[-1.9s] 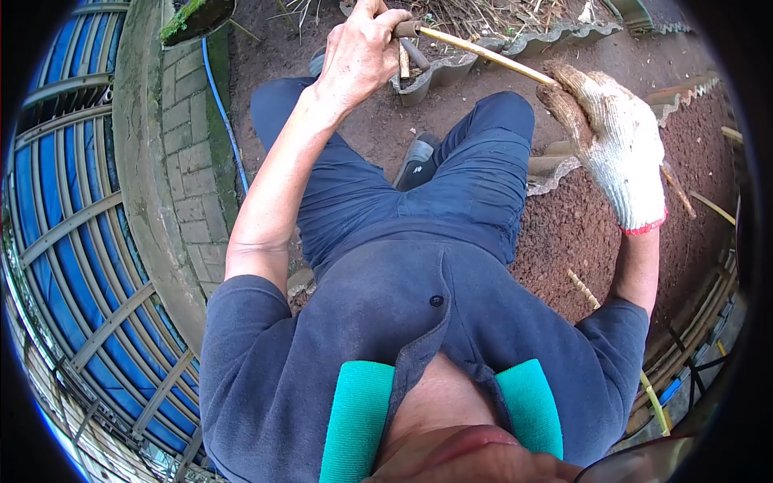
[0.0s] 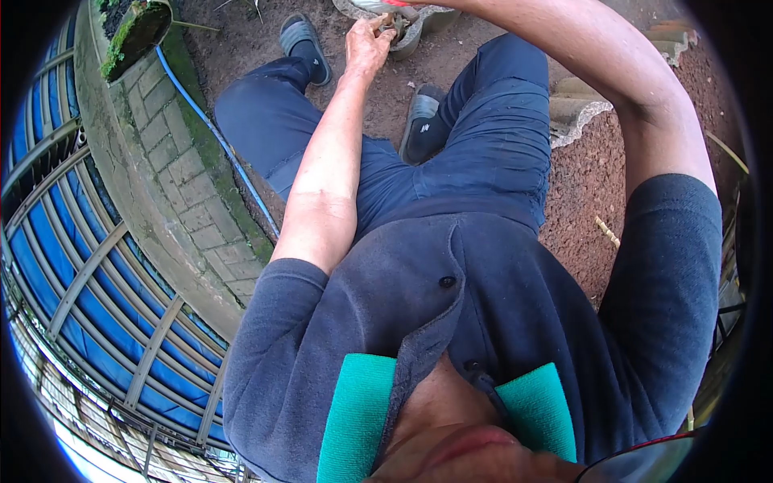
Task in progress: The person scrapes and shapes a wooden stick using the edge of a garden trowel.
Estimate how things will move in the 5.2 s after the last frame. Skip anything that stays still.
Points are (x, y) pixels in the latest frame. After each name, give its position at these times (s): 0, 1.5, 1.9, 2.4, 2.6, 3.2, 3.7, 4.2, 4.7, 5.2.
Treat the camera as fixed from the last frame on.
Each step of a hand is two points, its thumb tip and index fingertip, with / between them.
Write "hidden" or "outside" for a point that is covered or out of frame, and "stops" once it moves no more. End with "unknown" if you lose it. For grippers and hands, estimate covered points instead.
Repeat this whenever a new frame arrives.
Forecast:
left hand: (396, 31)/(382, 20) (388, 14)/(383, 20) (397, 16)/(385, 19) (392, 13)/(389, 15) (391, 13)/(390, 19) (397, 20)/(391, 21) stops

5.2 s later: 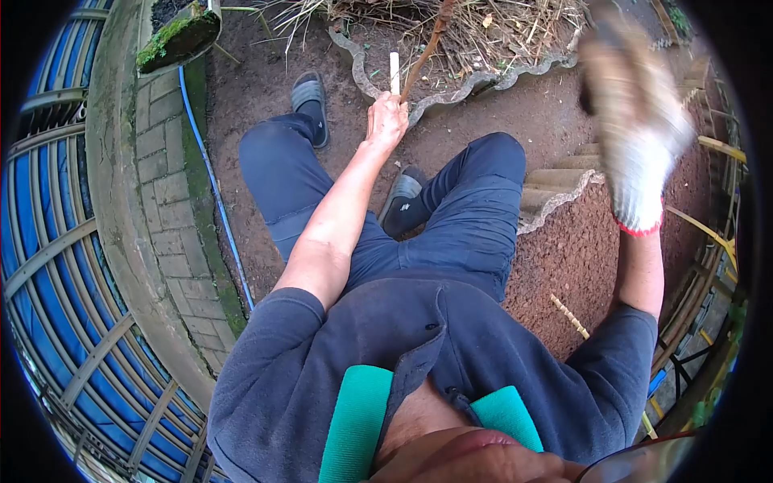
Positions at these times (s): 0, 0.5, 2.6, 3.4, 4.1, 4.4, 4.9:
long thin wooden stick: (431, 43) (419, 44) hidden (456, 21) (497, 27) (464, 107) (477, 93)
green-painted trowel blade: hidden hidden (421, 94) (407, 48) (407, 29) (444, 28) (387, 12)
machete with gray handle: (606, 24) (582, 25) (456, 73) stops
left hand: (405, 104)/(401, 101) (401, 106)/(397, 102) (423, 57)/(420, 62) (394, 19)/(396, 25) (349, 2)/(362, 6) (387, 6)/(400, 10) outside
right hand: (587, 58)/(588, 25) (580, 45)/(588, 25) outside (442, 27)/(445, 29) (476, 38)/(490, 34) (472, 36)/(464, 43) (471, 20)/(470, 21)

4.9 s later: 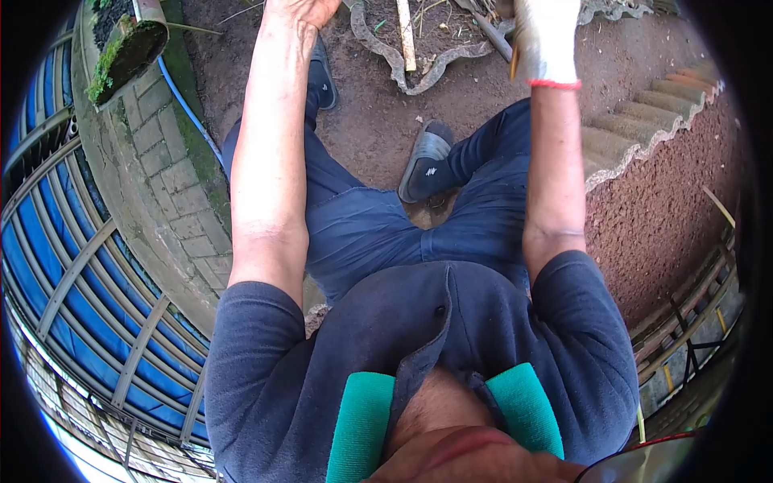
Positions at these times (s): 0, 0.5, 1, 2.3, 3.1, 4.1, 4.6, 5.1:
long thin wooden stick: (516, 58) outside outside stops
green-painted trowel blade: outside outside outside outside outside outside (390, 32) (390, 39)
short pale bamboo tube: (406, 35) (406, 35) (406, 2) (461, 14) (469, 2) (477, 22) (465, 67) (418, 21)
left hand: outside outside outside outside outside (420, 11)/(416, 19) (390, 47)/(374, 46) (433, 2)/outside
right hand: outside (425, 21)/(430, 8) (407, 19)/(418, 10) (450, 36)/(452, 4) (497, 5)/outside (490, 14)/(479, 10) (462, 56)/(461, 59) (456, 14)/(444, 10)

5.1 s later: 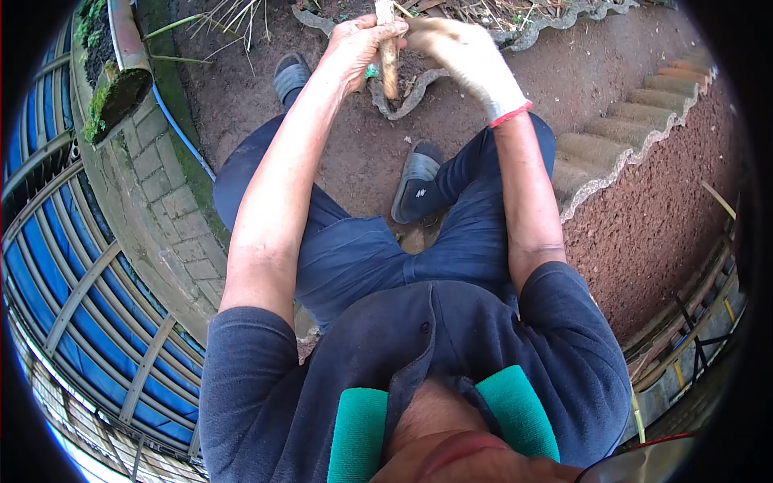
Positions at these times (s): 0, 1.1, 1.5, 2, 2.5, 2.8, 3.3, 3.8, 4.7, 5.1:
long thin wooden stick: (405, 12) (419, 37) (273, 61) (267, 78) (467, 28) (436, 64) (553, 157) (525, 239) (510, 255) (471, 241)
short pale bamboo tube: (388, 48) (339, 35) (354, 19) (360, 22) outside outside (382, 25) (428, 106) (448, 124) (415, 102)
left hand: (401, 26)/(402, 21) outside/(324, 8) (326, 6)/(339, 3) outside outside outside (358, 15)/(366, 16) (398, 82)/(395, 71) (412, 101)/(411, 89) (393, 87)/(398, 89)
right hand: (422, 38)/(412, 35) (445, 53)/(439, 53) (379, 37)/(382, 26) (362, 38)/(370, 26) (519, 98)/(527, 74) (503, 123)/(512, 100) (548, 95)/(555, 62) (499, 158)/(504, 136) (515, 190)/(517, 170) (444, 148)/(447, 128)

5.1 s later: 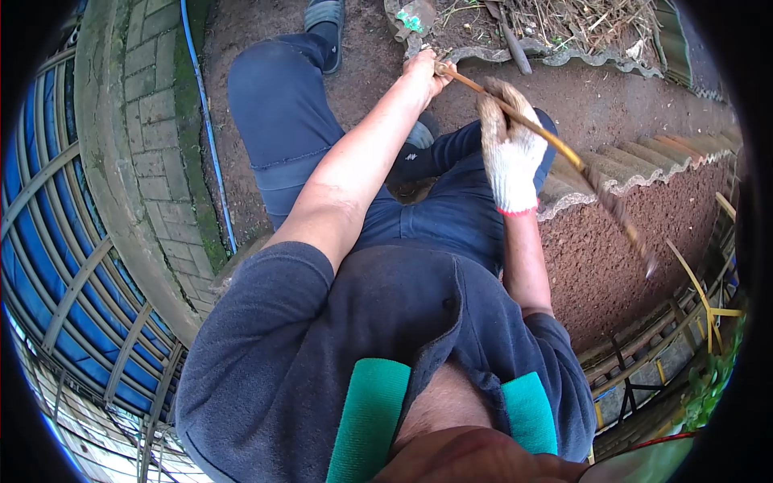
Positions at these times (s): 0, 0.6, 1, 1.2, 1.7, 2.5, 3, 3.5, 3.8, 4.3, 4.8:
long thin wooden stick: (556, 142) (506, 18) outside outside outside (519, 5) (523, 11) (538, 47) outside outside outside
short pale bamboo tube: (442, 70) (449, 49) (437, 41) (443, 42) hidden hidden hidden hidden hidden (421, 59) hidden
machete with gray handle: (508, 35) (508, 35) (507, 29) (502, 37) (579, 74) (679, 117) hidden (727, 185) (668, 146) (640, 208) (688, 230)
left hand: (429, 49)/(431, 54) (465, 64)/(458, 54) (455, 28)/(453, 42) (460, 34)/(453, 43) (464, 31)/(457, 42) (470, 44)/(462, 52) (469, 45)/(462, 50) (460, 52)/(455, 38) (457, 31)/(454, 47) outside/(436, 21) (479, 24)/(467, 47)
right hand: (485, 101)/(493, 86) (466, 49)/(479, 47) (516, 49)/(526, 42) (508, 51)/(517, 49) (588, 161)/(579, 148) (683, 255)/(708, 235) unknown

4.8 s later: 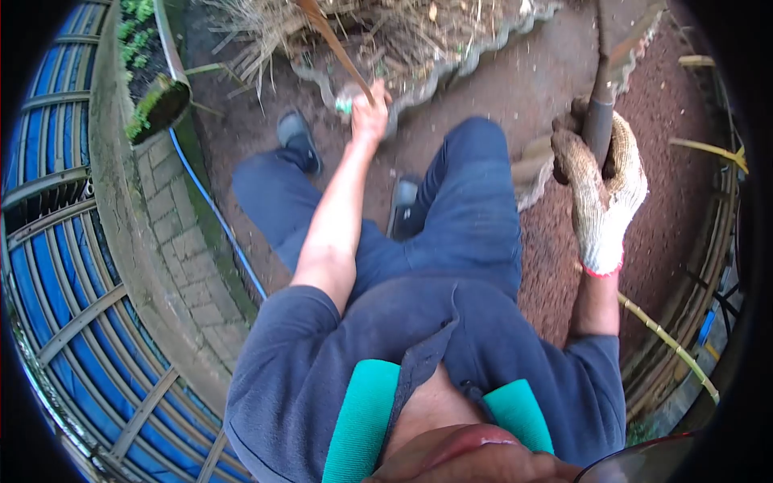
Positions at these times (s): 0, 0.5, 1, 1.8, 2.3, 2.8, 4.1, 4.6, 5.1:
long thin wooden stick: (338, 51) (381, 23) (378, 29) (407, 52) (367, 86) (365, 86) (417, 41) (422, 45) (405, 36)
machete with gray handle: (601, 85) outside hidden hidden hidden hidden hidden (620, 58) hidden
left hand: (380, 81)/(387, 102) (395, 92)/(395, 103) (394, 91)/(393, 100) (402, 97)/(400, 103) (385, 92)/(387, 104) (386, 94)/(387, 107) (404, 100)/(397, 108) (408, 100)/(402, 108) (402, 100)/(394, 106)
right hand: (566, 131)/(583, 100) (582, 82)/(588, 10) unknown

